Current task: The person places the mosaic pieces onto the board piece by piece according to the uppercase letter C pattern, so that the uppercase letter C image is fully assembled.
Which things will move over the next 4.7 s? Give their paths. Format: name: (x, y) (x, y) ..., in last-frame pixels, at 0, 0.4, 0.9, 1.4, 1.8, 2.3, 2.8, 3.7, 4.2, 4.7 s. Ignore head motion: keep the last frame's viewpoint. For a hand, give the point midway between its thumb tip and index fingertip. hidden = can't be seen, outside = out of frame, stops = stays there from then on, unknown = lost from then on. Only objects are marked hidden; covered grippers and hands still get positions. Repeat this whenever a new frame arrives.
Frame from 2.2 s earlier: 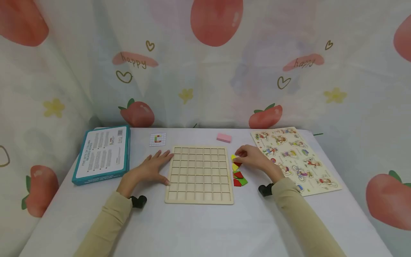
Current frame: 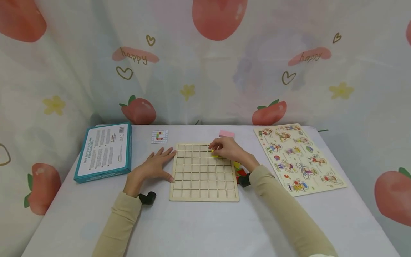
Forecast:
red square mosaic piece: (239, 161) (239, 161) (239, 161) (239, 161) (239, 161) (238, 160) (239, 159) (229, 154) (214, 151) (204, 153)
right hand: (218, 151) (216, 152) (220, 152) (241, 155) (248, 160) (247, 160) (249, 160) (235, 152) (222, 150) (211, 153)

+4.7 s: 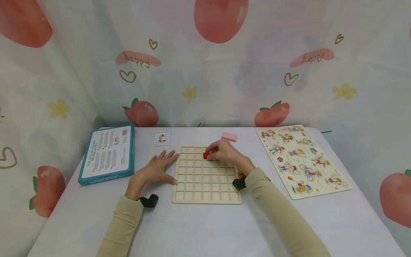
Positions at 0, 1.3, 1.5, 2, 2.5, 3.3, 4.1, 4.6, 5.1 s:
yellow mosaic piece: (241, 168) (241, 168) (241, 168) (240, 167) (241, 167) (234, 162) (209, 155) (200, 155) (198, 157)
right hand: (214, 155) (237, 157) (243, 160) (248, 167) (248, 168) (240, 161) (217, 154) (207, 154) (205, 155)

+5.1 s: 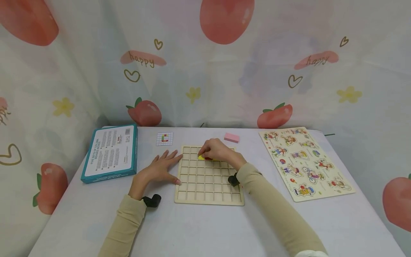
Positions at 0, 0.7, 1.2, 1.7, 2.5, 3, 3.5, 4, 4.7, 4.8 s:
green square mosaic piece: (244, 174) (244, 174) (244, 174) (244, 174) (246, 173) (236, 167) (221, 163) (211, 162) (201, 162) (201, 163)
right hand: (208, 155) (216, 153) (232, 157) (249, 167) (252, 173) (244, 165) (229, 162) (218, 162) (209, 162) (209, 163)

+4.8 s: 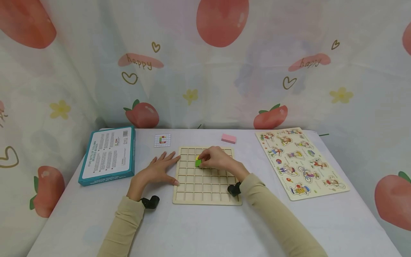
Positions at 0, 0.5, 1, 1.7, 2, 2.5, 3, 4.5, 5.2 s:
green square mosaic piece: (250, 182) (250, 182) (250, 182) (250, 182) (250, 182) (250, 182) (250, 182) (240, 173) (222, 168)
right hand: (206, 163) (207, 164) (211, 164) (231, 167) (239, 169) (252, 173) (256, 181) (248, 171) (231, 166)

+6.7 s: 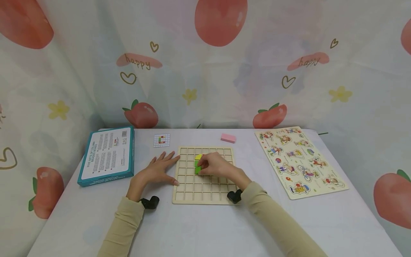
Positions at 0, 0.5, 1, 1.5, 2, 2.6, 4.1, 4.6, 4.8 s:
red mosaic piece: (246, 185) (246, 185) (246, 185) (246, 185) (246, 185) (246, 185) (240, 171) (234, 169) (230, 170)
right hand: (206, 170) (208, 171) (217, 170) (231, 164) (245, 165) (253, 178) (248, 169) (241, 168) (237, 169)

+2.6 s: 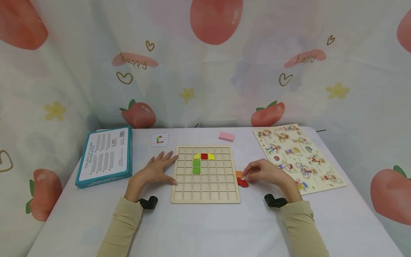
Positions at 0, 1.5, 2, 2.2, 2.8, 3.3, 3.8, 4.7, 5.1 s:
red mosaic piece: (245, 183) (239, 170) (232, 168) (229, 169) (218, 170) (206, 171) (198, 175) stops
right hand: (251, 176) (246, 168) (239, 167) (235, 167) (222, 168) (212, 171) (205, 174) stops

